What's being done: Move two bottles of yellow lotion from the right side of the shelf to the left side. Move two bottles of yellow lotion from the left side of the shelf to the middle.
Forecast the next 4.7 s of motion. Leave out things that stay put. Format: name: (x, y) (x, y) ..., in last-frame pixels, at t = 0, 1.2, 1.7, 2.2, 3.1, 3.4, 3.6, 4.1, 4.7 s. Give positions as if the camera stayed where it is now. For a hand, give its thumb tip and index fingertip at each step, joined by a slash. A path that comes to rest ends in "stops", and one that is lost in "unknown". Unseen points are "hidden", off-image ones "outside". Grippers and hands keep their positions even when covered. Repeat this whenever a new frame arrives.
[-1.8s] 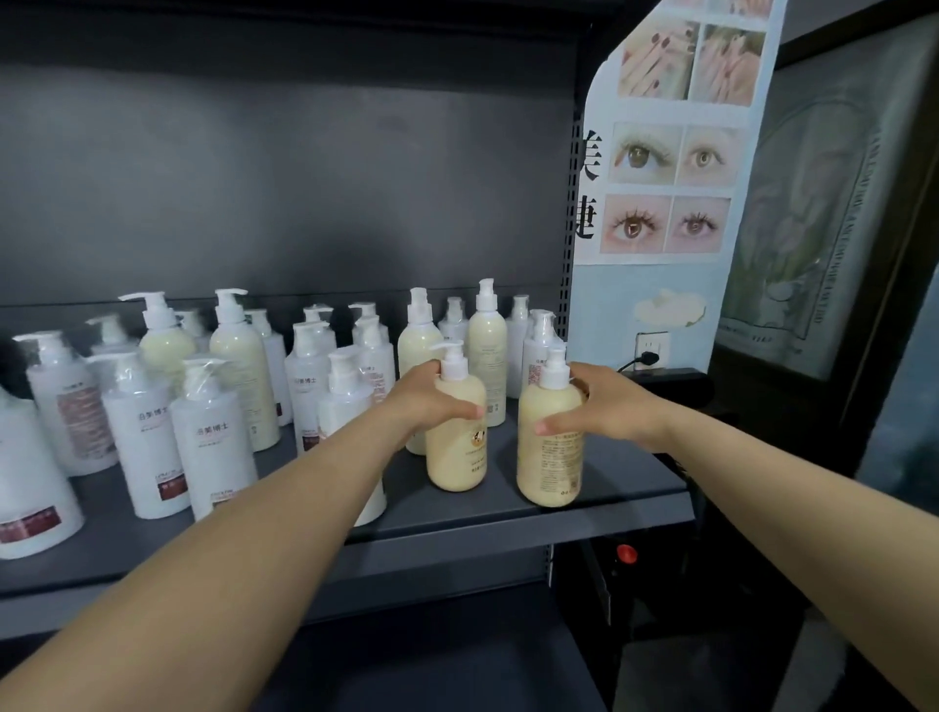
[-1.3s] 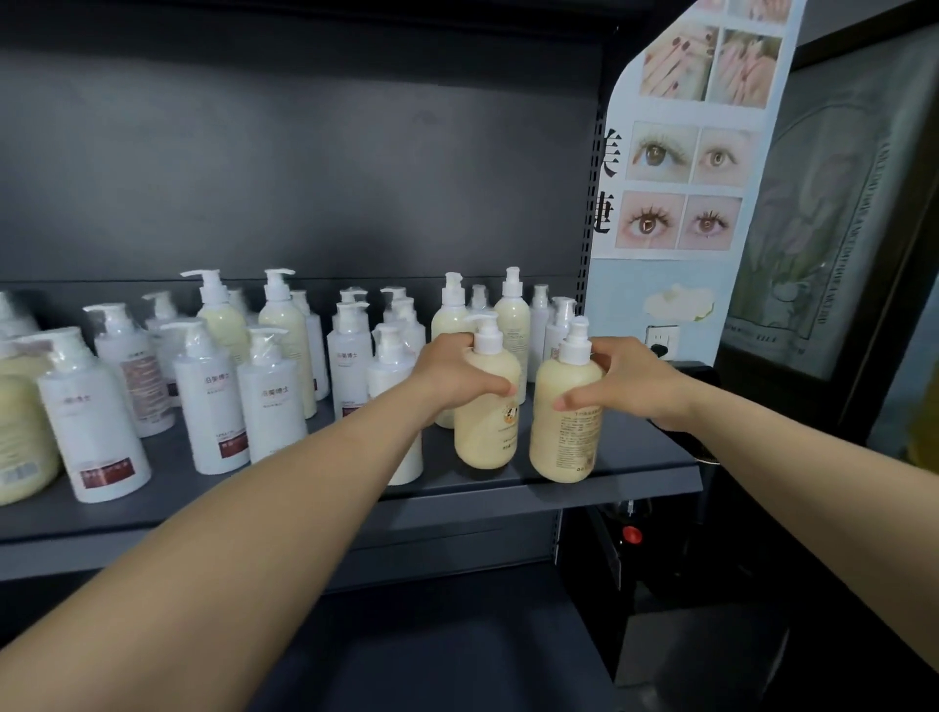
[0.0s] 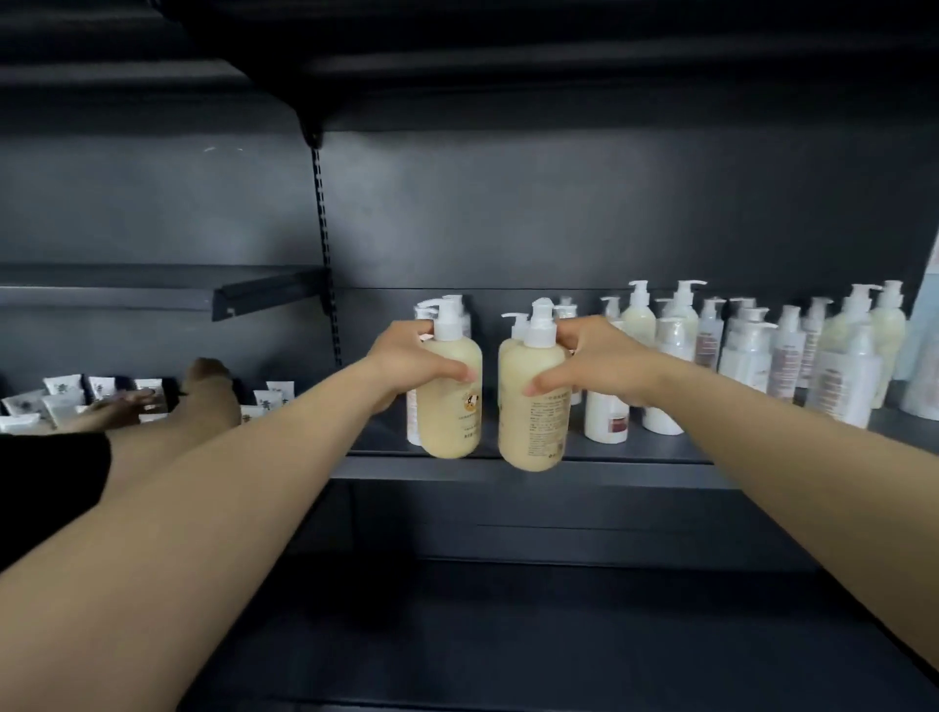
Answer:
squat yellow pump bottle: (450, 396) (325, 357) (339, 355) (335, 344) stops
squat yellow pump bottle: (534, 407) (377, 357) (391, 360) (387, 350) stops
squat yellow pump bottle: (508, 352) (508, 352) (508, 352) (508, 352) (508, 352) (508, 352) (508, 352) (511, 373) (514, 374)
left hand: (475, 378)/(461, 352) (340, 342)/(334, 327) (350, 343)/(346, 325) (335, 354)/(337, 315) (444, 367)/(447, 306) (511, 361)/(493, 332) (516, 341)/(494, 328) (524, 357)/(510, 335) (529, 359)/(517, 336)
right hand: (523, 391)/(521, 360) (358, 343)/(378, 321) (371, 344)/(403, 326) (360, 342)/(371, 313) (498, 374)/(524, 308) (530, 373)/(564, 321) (525, 371)/(548, 340) (521, 379)/(536, 348) (527, 385)/(542, 352)

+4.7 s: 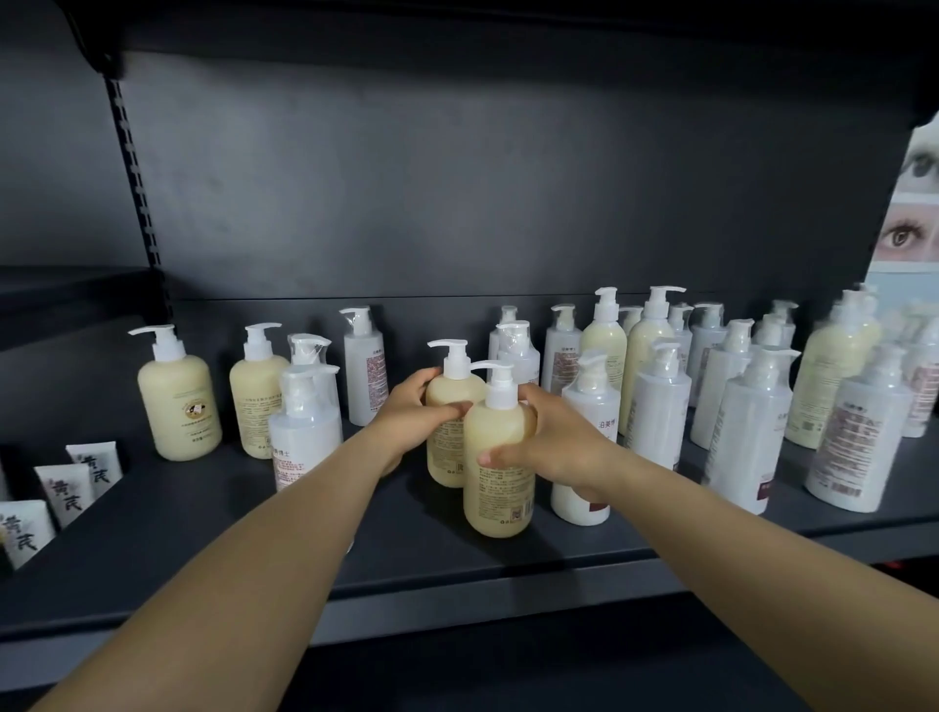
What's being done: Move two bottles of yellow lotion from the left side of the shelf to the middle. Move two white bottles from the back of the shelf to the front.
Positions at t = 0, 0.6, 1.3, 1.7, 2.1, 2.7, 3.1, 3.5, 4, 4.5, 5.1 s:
squat yellow pump bottle: (450, 429) (424, 509) outside (76, 474) (122, 465) (131, 475) stops
squat yellow pump bottle: (499, 468) (523, 541) (110, 571) (187, 471) (216, 468) (224, 458) stops
white pump bottle with red label: (314, 382) (314, 382) (314, 382) (314, 382) (314, 382) (314, 382) (314, 382) (314, 382) (295, 431) (377, 419) (521, 442)
white pump bottle with red label: (305, 448) (305, 448) (305, 448) (305, 448) (305, 448) (305, 448) (305, 448) (305, 448) (309, 484) (421, 497) (717, 469)
left hand: (471, 408)/(451, 370) (460, 473)/(444, 423) outside/(11, 456) (97, 443)/(111, 407) (127, 440)/(136, 395) (56, 508)/(102, 411) (151, 457)/(186, 355) (278, 391)/(294, 323) (300, 401)/(302, 374) (378, 396)/(380, 350) (537, 415)/(550, 359)
right hand: (475, 461)/(491, 399) (494, 548)/(503, 449) (7, 580)/(128, 450) (133, 462)/(191, 396) (168, 459)/(222, 404) (196, 556)/(244, 441) (268, 535)/(339, 424) (290, 468)/(338, 399) (295, 474)/(299, 423) (410, 491)/(411, 429) (715, 462)/(720, 403)

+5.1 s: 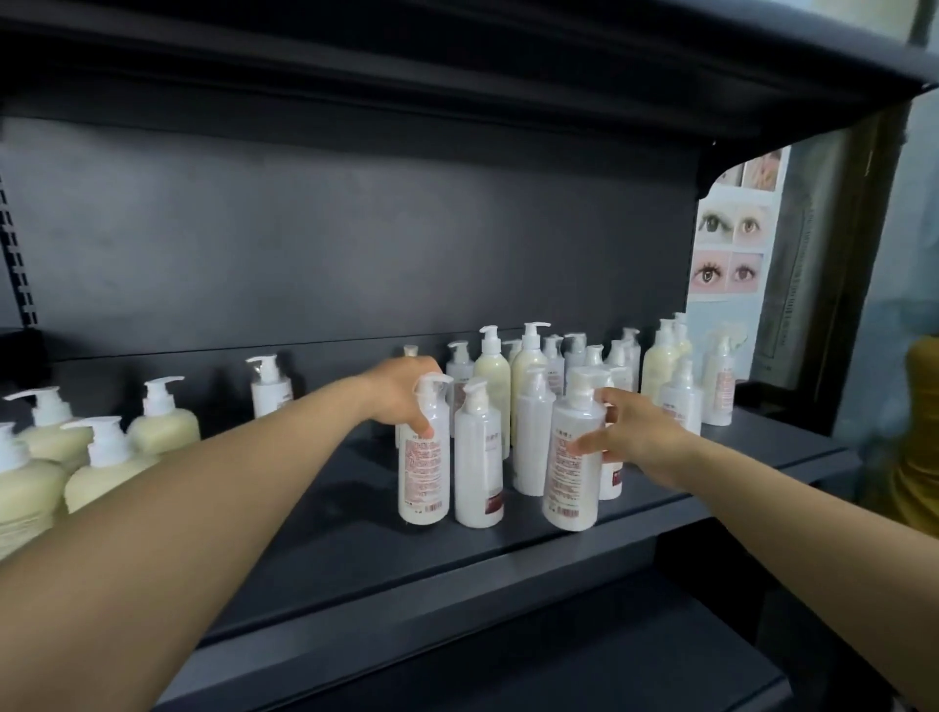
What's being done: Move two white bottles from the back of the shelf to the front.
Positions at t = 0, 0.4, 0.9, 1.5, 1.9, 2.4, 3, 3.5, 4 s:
white pump bottle with red label: (574, 462) (550, 465) stops
white pump bottle with red label: (271, 393) (271, 393) (271, 393) (271, 393) (271, 393) (278, 419) (275, 422) (274, 375) (334, 258)
white pump bottle with red label: (394, 397) (394, 397) (394, 397) (394, 397) (394, 397) (400, 396) (397, 400) (401, 349) (547, 248)
left hand: (433, 436)/(441, 389) (435, 440)/(442, 389) (390, 435)/(383, 373) (280, 375)/(270, 322) (288, 365)/(280, 324) (286, 377)/(287, 362) (285, 382)/(281, 368) (278, 331)/(278, 324) (337, 185)/(329, 164)
right hand: (566, 456)/(569, 411) (546, 454)/(542, 410) (559, 441)/(574, 428) (413, 348)/(425, 325) (388, 340)/(387, 321) (402, 368)/(390, 360) (388, 371)/(388, 366) (395, 309)/(397, 309) (557, 174)/(571, 175)

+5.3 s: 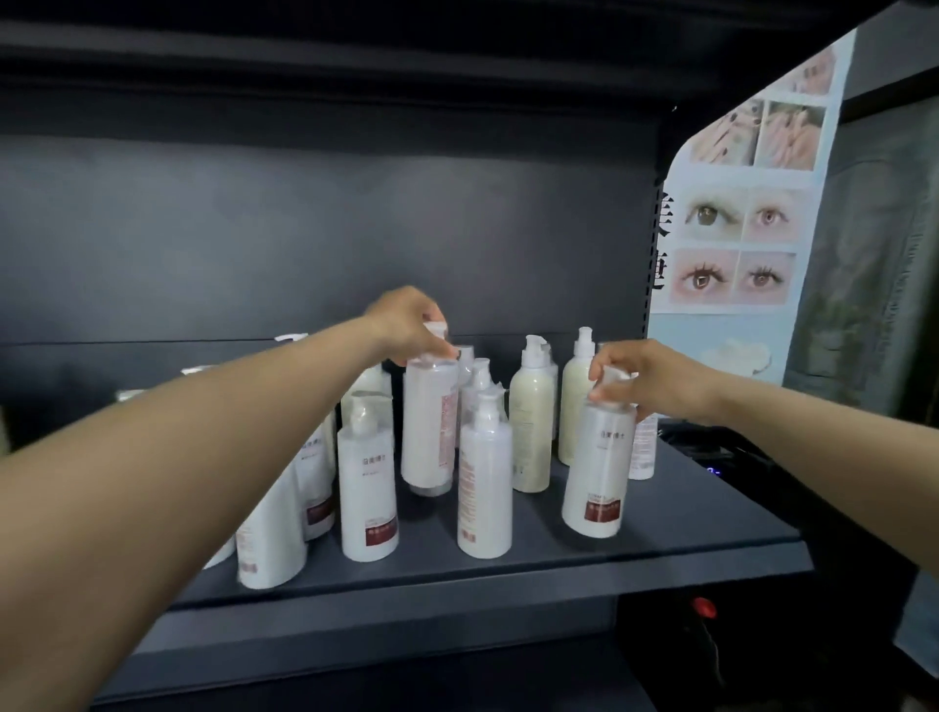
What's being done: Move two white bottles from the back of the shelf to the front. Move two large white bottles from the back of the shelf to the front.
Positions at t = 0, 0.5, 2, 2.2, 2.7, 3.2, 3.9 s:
white pump bottle with red label: (430, 421) (426, 459) stops
white pump bottle with red label: (602, 465) (580, 481) stops
tall pale yellow pump bottle: (367, 393) hidden (362, 408) (361, 407) (361, 377) (198, 246) (75, 380)
tall pale yellow pump bottle: (531, 426) (531, 426) (530, 425) (529, 425) (535, 371) (331, 244) (59, 348)
left hand: (460, 353)/(444, 343) (453, 399)/(437, 385) (375, 362)/(370, 342) (362, 370)/(364, 359) (360, 326)/(351, 317) (129, 136)/(110, 126) (21, 295)/outside
right hand: (589, 393)/(593, 388) (562, 416)/(566, 408) (531, 376)/(524, 358) (531, 388)/(516, 376) (534, 346)/(527, 327) (357, 192)/(352, 168) (75, 311)/(90, 286)

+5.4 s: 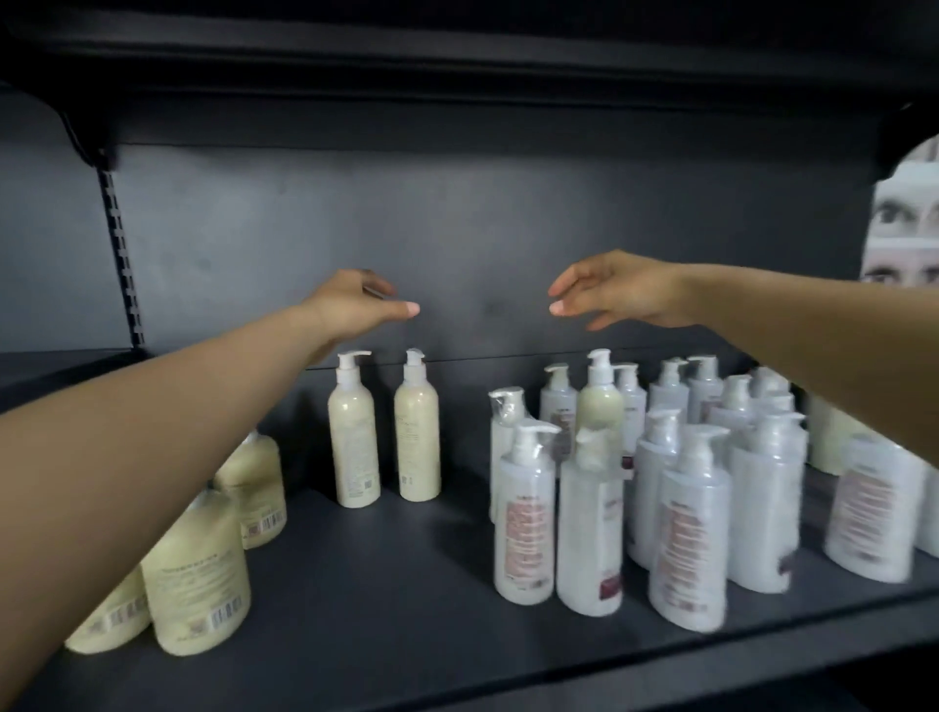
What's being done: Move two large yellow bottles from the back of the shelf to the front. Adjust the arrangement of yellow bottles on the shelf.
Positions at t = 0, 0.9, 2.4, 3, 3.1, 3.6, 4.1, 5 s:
tall pale yellow pump bottle: (600, 414) (600, 414) (628, 360) (380, 328) (338, 358) (360, 480) (373, 487) (362, 487)
tall pale yellow pump bottle: (832, 433) (832, 433) (847, 336) (601, 290) (529, 304) (427, 462) (429, 485) (399, 479)
left hand: (419, 306)/(401, 294) (637, 357)/(601, 327) (631, 292)/(608, 287) (408, 220)/(363, 193) (364, 252)/(321, 229) (374, 399)/(361, 390) (392, 413)/(370, 400) (168, 400)/(169, 370)
right hand: (554, 312)/(548, 299) (913, 312)/(888, 302) (844, 290)/(836, 275) (613, 197)/(608, 187) (543, 209)/(537, 195) (406, 391)/(415, 365) (421, 426)/(422, 405) (246, 393)/(265, 349)

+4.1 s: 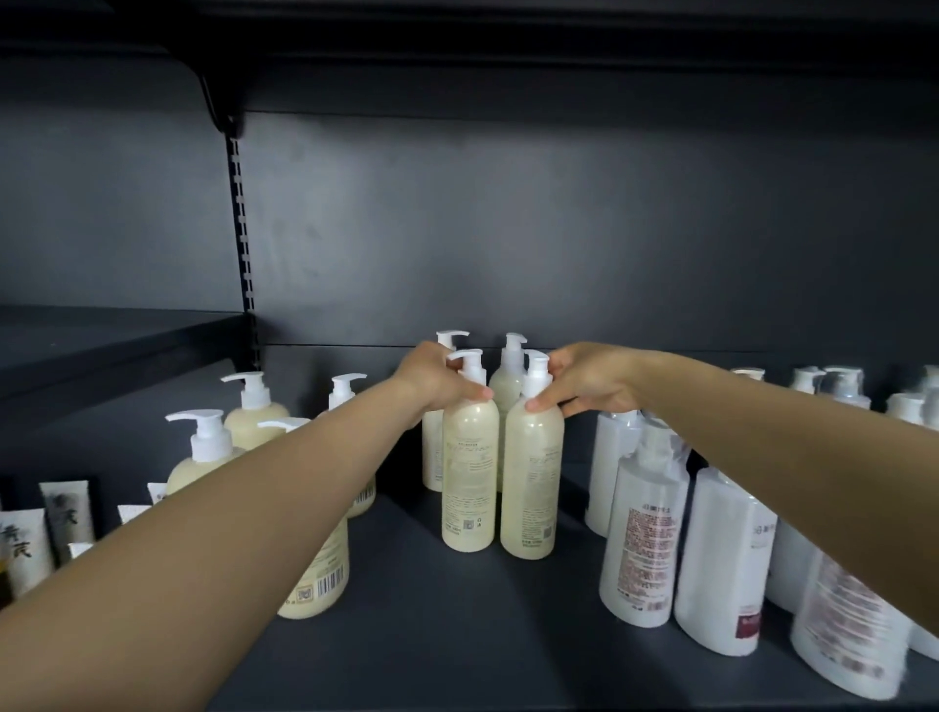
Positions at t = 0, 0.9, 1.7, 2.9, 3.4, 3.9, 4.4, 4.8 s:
squat yellow pump bottle: (255, 426) (255, 426) (255, 426) (269, 425) (270, 429) (272, 424) (284, 425) (293, 426)
squat yellow pump bottle: (358, 484) (358, 484) (358, 484) (349, 448) (357, 445) (363, 440) (365, 439) (371, 432)
tall pale yellow pump bottle: (531, 479) (495, 464) stops
left hand: (495, 398)/(473, 382) (282, 363)/(281, 333) (252, 334)/(255, 315) (273, 376)/(268, 345) (275, 407)/(283, 377) (285, 404)/(296, 376) (288, 434)/(303, 391) (300, 432)/(307, 387)
right hand: (527, 414)/(525, 392) (366, 361)/(381, 318) (331, 391)/(332, 358) (339, 381)/(348, 390) (347, 402)/(348, 390) (337, 397)/(359, 386) (336, 432)/(371, 382) (346, 426)/(383, 384)

